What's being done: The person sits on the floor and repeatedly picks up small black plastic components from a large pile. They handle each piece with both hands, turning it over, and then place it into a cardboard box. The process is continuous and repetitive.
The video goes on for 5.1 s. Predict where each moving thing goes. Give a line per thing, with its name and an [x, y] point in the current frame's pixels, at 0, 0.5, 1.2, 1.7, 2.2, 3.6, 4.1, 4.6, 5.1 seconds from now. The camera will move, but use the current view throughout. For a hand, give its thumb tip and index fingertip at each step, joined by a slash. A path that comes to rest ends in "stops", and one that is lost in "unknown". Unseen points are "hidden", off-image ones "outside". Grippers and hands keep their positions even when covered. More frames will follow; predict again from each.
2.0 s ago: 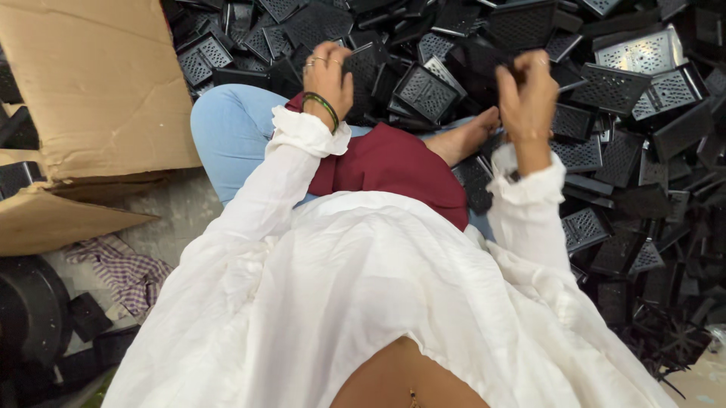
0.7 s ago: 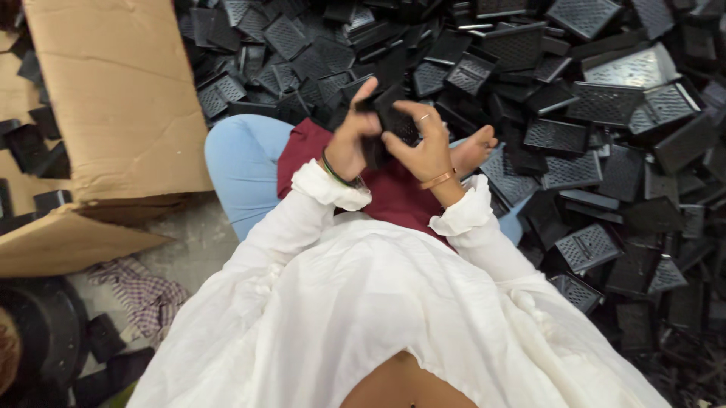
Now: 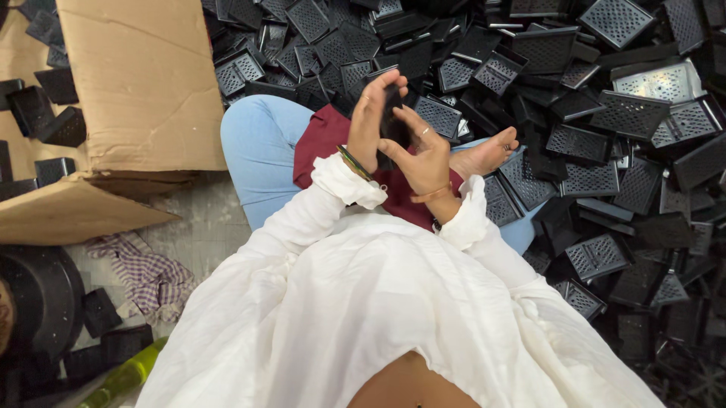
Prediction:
black perforated plastic case half: [391, 118] [396, 92] hidden hidden hidden hidden hidden hidden hidden
black perforated plastic case half: [385, 120] [393, 97] hidden hidden hidden hidden hidden hidden hidden
black perforated plastic case half: hidden hidden hidden [272, 67] [427, 89] [278, 65] [373, 97] [376, 97] [376, 123]
black perforated plastic case half: hidden hidden hidden hidden hidden [444, 59] [390, 90] [386, 92] [382, 121]
left hand: [375, 91]/[396, 77] [396, 104]/[395, 86] [251, 98]/[224, 70] [299, 94]/[281, 63] [418, 97]/[430, 79] [242, 62]/[284, 39] [351, 67]/[363, 38] [352, 81]/[371, 50] [355, 124]/[368, 98]
right hand: [381, 145]/[395, 111] [421, 114]/[411, 103] [310, 40]/[313, 16] [303, 94]/[280, 46] [470, 119]/[475, 74] [431, 78]/[448, 34] [377, 98]/[390, 64] [380, 100]/[391, 67] [377, 138]/[385, 107]

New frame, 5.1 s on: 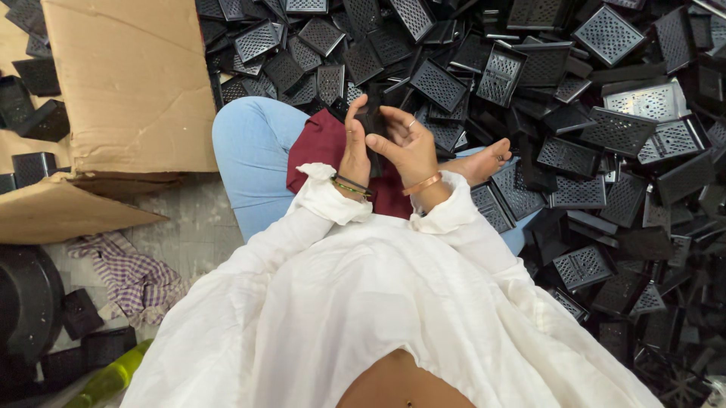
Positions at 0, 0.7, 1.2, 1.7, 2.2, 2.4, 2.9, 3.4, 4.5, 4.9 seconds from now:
black perforated plastic case half: [371, 127] [378, 108] hidden hidden hidden hidden hidden hidden hidden hidden
black perforated plastic case half: [377, 125] [379, 105] hidden hidden hidden hidden hidden hidden hidden hidden
black perforated plastic case half: hidden hidden hidden [473, 80] [469, 88] [477, 84] [397, 102] [383, 97] [372, 41] hidden
black perforated plastic case half: hidden hidden hidden hidden [430, 107] [425, 98] [374, 109] [371, 103] [372, 45] hidden
left hand: [350, 127]/[363, 101] [377, 139]/[375, 122] [340, 62]/[335, 49] [354, 109]/[352, 93] [425, 105]/[423, 87] [441, 110]/[427, 72] [369, 80]/[379, 55] [343, 63]/[379, 51] [340, 82]/[346, 77] [345, 71]/[344, 64]
right hand: [371, 141]/[380, 111] [399, 126]/[394, 114] [420, 77]/[441, 22] [471, 83]/[490, 58] [450, 102]/[484, 74] [458, 89]/[485, 71] [385, 118]/[401, 89] [373, 116]/[386, 84] [398, 67]/[395, 70] [393, 33]/[390, 19]

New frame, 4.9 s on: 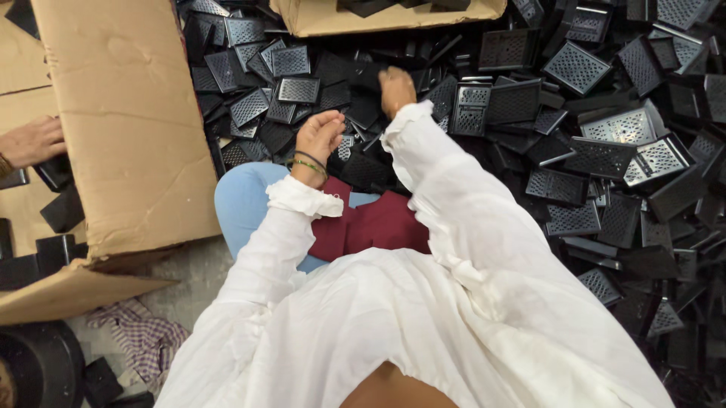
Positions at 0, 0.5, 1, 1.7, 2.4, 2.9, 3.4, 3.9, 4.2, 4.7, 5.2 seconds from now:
black perforated plastic case half: hidden [440, 161] [441, 144] [385, 119] [362, 123] [356, 121] [346, 119] hidden hidden hidden hidden
black perforated plastic case half: hidden hidden [363, 109] [355, 119] [349, 128] [351, 123] [344, 122] hidden hidden hidden hidden
black perforated plastic case half: hidden hidden hidden hidden hidden hidden hidden hidden [384, 123] [316, 137] [354, 136]
black perforated plastic case half: hidden hidden hidden hidden hidden hidden hidden hidden hidden [356, 101] [370, 128]
left hand: [336, 118]/[335, 112] [429, 69]/[413, 35] [353, 100]/[353, 90] [357, 115]/[358, 110] [303, 97]/[348, 80] [350, 111]/[357, 88] [343, 102]/[351, 78] [305, 101]/[318, 102] [317, 107]/[319, 104] [298, 108]/[295, 100] [353, 118]/[356, 120]
right hand: [378, 79]/[373, 67] [437, 168]/[449, 143] [430, 162]/[445, 133] [393, 152]/[394, 110] [360, 156]/[372, 120] [353, 160]/[367, 120] [385, 133]/[374, 123] [439, 34]/[424, 33] [376, 136]/[392, 113] [360, 115]/[355, 85] [375, 117]/[371, 100]

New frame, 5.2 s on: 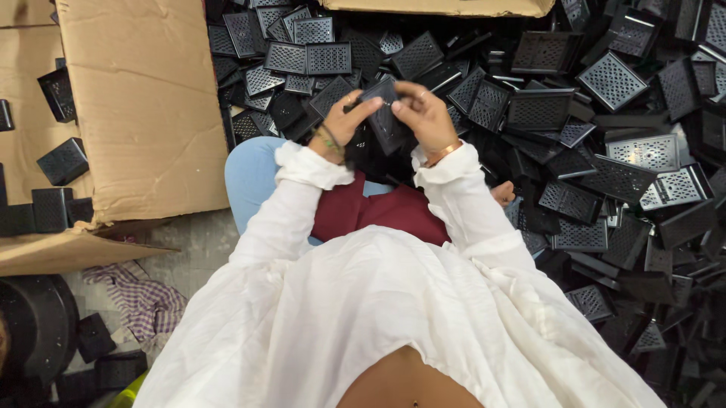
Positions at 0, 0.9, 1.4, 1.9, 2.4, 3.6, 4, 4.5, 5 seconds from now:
black perforated plastic case half: [369, 119] [374, 119] [365, 134] hidden hidden hidden hidden hidden hidden
black perforated plastic case half: [387, 113] [380, 119] [367, 132] hidden hidden hidden hidden hidden hidden
black perforated plastic case half: hidden hidden hidden [469, 88] [341, 114] [367, 128] [366, 114] [355, 140] [373, 120]
black perforated plastic case half: hidden hidden hidden hidden [389, 76] [373, 125] [369, 112] [357, 139] [379, 117]
left hand: [370, 101]/[373, 103] [360, 86]/[375, 66] [369, 122]/[371, 90] [344, 73]/[349, 67] [326, 84]/[331, 66] [346, 97]/[366, 80] [361, 89]/[366, 63] [344, 114]/[363, 91] [378, 113]/[360, 87]
right hand: [395, 104]/[392, 85] [366, 142]/[379, 108] [391, 145]/[381, 140] [461, 96]/[491, 86] [376, 82]/[383, 63] [365, 144]/[375, 115] [392, 122]/[387, 99] [384, 157]/[374, 145] [387, 146]/[398, 119]

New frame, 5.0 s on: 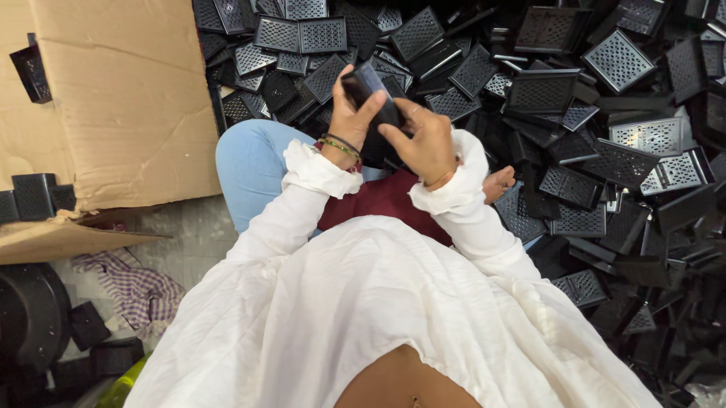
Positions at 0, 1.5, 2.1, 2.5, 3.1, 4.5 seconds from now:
black perforated plastic case half: hidden hidden hidden [462, 72] [483, 131] [440, 108]
left hand: [375, 94]/[355, 67] [379, 94]/[346, 71] [330, 63]/[317, 64] [396, 58]/[381, 37] [524, 51]/outside [375, 72]/[375, 50]
right hand: [384, 129]/[396, 100] [383, 132]/[383, 106] outside [439, 85]/[469, 59] [469, 142]/[495, 113] [430, 119]/[451, 92]

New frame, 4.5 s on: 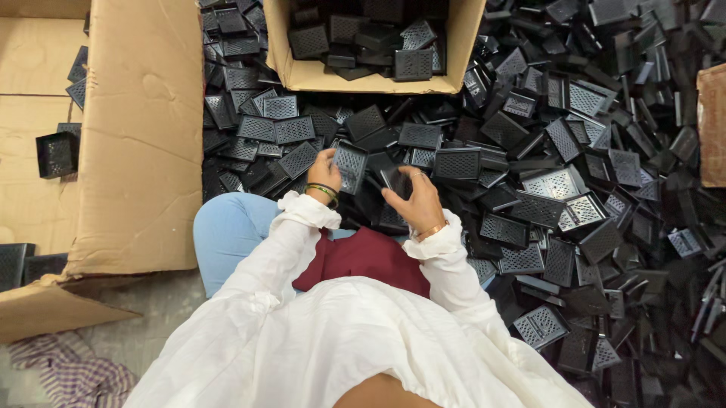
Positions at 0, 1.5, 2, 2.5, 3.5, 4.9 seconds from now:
black perforated plastic case half: [394, 181] [330, 171] [347, 171] [375, 44] hidden hidden
black perforated plastic case half: [348, 168] [327, 173] [346, 173] [374, 46] hidden hidden
left hand: [338, 158]/[336, 142] [315, 148]/[322, 134] [351, 194]/[350, 185] [329, 177]/[325, 171] [433, 134]/[434, 128] [374, 177]/[373, 145]
right hand: [386, 191]/[401, 168] [357, 186]/[343, 183] [370, 188]/[367, 181] [365, 116]/[369, 104] [408, 213]/[395, 189] [432, 202]/[449, 186]

